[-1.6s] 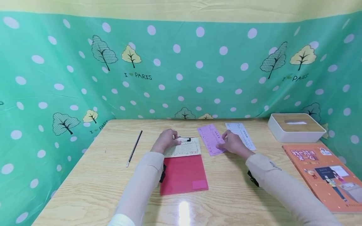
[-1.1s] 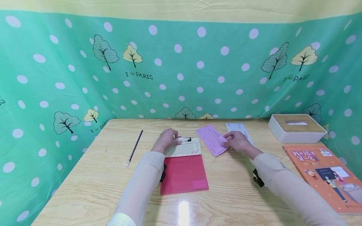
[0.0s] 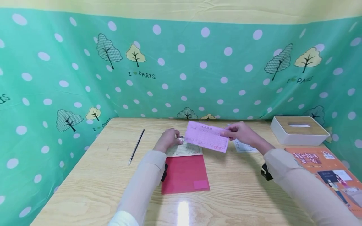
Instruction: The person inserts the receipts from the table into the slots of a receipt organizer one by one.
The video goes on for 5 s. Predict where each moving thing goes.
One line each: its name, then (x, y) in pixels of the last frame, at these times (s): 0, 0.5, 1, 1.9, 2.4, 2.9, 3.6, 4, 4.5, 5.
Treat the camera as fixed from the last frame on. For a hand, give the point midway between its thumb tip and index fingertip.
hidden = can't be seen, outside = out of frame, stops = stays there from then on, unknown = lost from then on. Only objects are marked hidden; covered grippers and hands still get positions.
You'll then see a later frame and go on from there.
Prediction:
pink receipt: (206, 136) (197, 153) (188, 154) (185, 155) (184, 153) (184, 152) (184, 151) (184, 149) stops
right hand: (220, 135) (208, 147) (197, 147) (192, 148) (191, 146) stops

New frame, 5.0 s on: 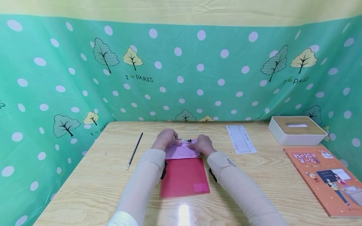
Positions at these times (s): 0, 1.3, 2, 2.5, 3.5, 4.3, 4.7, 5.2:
right hand: (190, 147) (195, 146) (197, 147) (194, 147) (193, 148) (208, 144) (227, 139) (245, 141)

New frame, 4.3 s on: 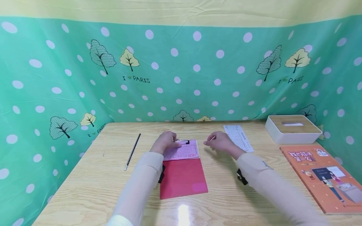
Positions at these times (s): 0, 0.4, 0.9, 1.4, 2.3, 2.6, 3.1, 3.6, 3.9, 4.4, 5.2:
white receipt: (239, 137) (239, 137) (239, 137) (238, 139) (240, 136) (240, 137) (240, 138) (237, 134) (233, 132) (213, 142) (186, 156)
right hand: (205, 144) (224, 139) (242, 140) (247, 148) (246, 148) (247, 147) (251, 145) (249, 136) (244, 131) (223, 135) (196, 149)

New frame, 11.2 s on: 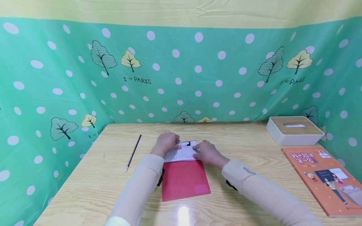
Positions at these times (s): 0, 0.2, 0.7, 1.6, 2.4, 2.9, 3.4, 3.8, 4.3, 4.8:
white receipt: (183, 151) (182, 151) (182, 152) (183, 152) (200, 154) (207, 154) stops
red clipboard: (184, 171) (186, 171) (187, 171) (188, 171) (203, 174) (211, 174) stops
left hand: (177, 147) (177, 147) (177, 147) (175, 150) (186, 155) (196, 153) stops
right hand: (191, 154) (189, 155) (189, 153) (192, 155) (210, 159) (216, 160) (203, 149) (201, 149) (201, 149) (213, 167)

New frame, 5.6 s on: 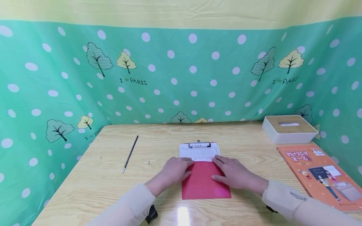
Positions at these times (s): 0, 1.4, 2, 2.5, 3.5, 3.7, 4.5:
left hand: (191, 169) (185, 150) (185, 150) (187, 148) (193, 149) (194, 143) (196, 146)
right hand: (211, 171) (199, 142) (199, 141) (198, 141) (204, 139) (213, 143) (213, 151)

